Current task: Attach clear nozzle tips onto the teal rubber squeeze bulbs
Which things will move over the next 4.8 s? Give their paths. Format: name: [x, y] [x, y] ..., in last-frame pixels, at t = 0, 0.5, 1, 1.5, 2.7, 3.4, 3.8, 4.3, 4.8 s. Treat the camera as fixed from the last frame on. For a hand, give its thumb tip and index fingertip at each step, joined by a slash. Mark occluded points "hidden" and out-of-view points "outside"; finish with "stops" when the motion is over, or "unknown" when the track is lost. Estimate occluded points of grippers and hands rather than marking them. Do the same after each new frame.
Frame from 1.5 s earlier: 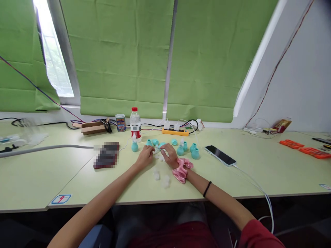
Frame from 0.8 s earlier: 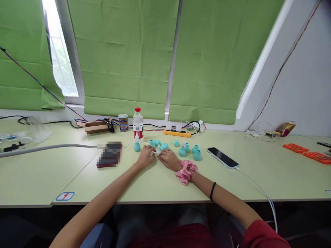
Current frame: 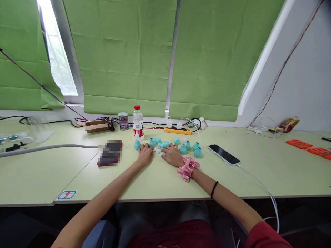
clear nozzle tip: hidden [160, 151] [163, 150] [162, 155] [161, 153] [159, 154] [159, 154] [158, 159] [158, 158]
left hand: [153, 152]/[153, 150] [155, 153]/[157, 152] [151, 152]/[153, 153] [159, 154]/[160, 150] [161, 154]/[162, 156] [162, 152]/[164, 149] [161, 151]/[163, 148] [156, 148]/[156, 140] [154, 147]/[154, 144]

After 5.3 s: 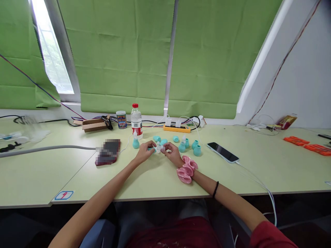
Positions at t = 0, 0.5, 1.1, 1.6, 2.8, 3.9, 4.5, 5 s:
teal rubber squeeze bulb: [152, 147] [150, 156] [150, 157] [152, 158] [165, 156] stops
clear nozzle tip: [162, 149] [159, 154] [159, 156] [159, 157] [165, 148] [162, 149] stops
left hand: [153, 149]/[156, 147] [154, 149]/[156, 151] [155, 150]/[157, 152] [153, 150]/[155, 156] [156, 156]/[158, 149] [158, 148]/[157, 147] [157, 146]/[156, 145] [159, 147]/[159, 146]
right hand: [161, 150]/[163, 147] [159, 155]/[159, 151] [159, 158]/[157, 153] [158, 158]/[159, 162] [163, 149]/[164, 149] [161, 153]/[162, 153] [159, 155]/[161, 156] [159, 155]/[160, 156]

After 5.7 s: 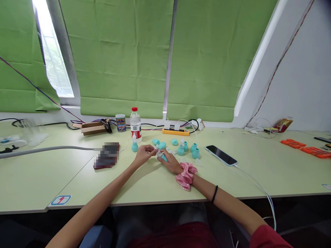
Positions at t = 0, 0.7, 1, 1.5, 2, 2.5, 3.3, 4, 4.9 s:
teal rubber squeeze bulb: [164, 158] [165, 157] [166, 157] [166, 161] [168, 164] [165, 158] [163, 153] [146, 144] [146, 142]
clear nozzle tip: [159, 154] [159, 153] [160, 153] [158, 154] [158, 155] [158, 152] [157, 143] [146, 135] [146, 135]
left hand: [158, 150]/[156, 152] [157, 150]/[156, 151] [157, 151]/[158, 150] [155, 154]/[157, 153] [155, 153]/[158, 154] [156, 149]/[154, 157] [158, 142]/[158, 143] [148, 135]/[145, 128] [160, 153]/[162, 153]
right hand: [159, 158]/[159, 154] [159, 157]/[159, 154] [160, 156]/[159, 154] [159, 156]/[158, 158] [161, 153]/[159, 159] [159, 157]/[159, 153] [162, 150]/[161, 150] [169, 151]/[164, 148] [164, 150]/[160, 146]

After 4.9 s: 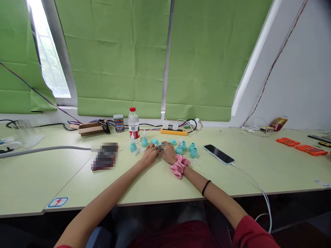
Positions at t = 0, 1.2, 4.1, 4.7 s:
left hand: [158, 153]/[160, 153] [149, 152]/[154, 149] unknown
right hand: [162, 150]/[159, 146] [160, 152]/[159, 153] [161, 152]/[159, 153] [161, 150]/[159, 150]

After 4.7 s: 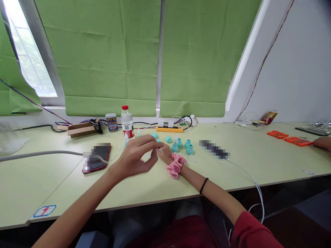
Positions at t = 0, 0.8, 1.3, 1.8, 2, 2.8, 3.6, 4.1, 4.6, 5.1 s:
left hand: [151, 153]/[157, 149] [149, 159]/[151, 158] [147, 159]/[149, 157] [149, 159]/[149, 157] [150, 159]/[150, 157] [149, 159]/[150, 156] [151, 159]/[153, 157] [150, 161]/[153, 152] [151, 158]/[153, 152] [151, 156]/[152, 157]
right hand: [157, 149]/[155, 149] [153, 153]/[153, 153] [152, 156]/[152, 154] [151, 157]/[151, 154] [152, 157]/[151, 155] [152, 156]/[149, 156] [151, 159]/[149, 156] [151, 157]/[150, 153] [151, 157]/[151, 154] [152, 157]/[151, 156]

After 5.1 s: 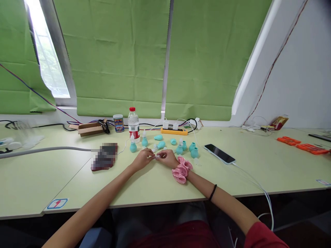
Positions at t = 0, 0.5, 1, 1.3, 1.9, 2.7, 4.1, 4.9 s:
left hand: [156, 157]/[157, 158] [153, 157]/[153, 158] [153, 156]/[154, 153] [154, 158]/[154, 156] [155, 158]/[156, 155] [154, 159]/[157, 152] [153, 150]/[155, 156] [154, 152]/[154, 152]
right hand: [156, 158]/[156, 156] [156, 158]/[155, 156] [157, 159]/[155, 156] [157, 159]/[155, 157] [157, 159]/[155, 157] [157, 155]/[156, 154] [155, 156]/[154, 152] [158, 153]/[157, 149]

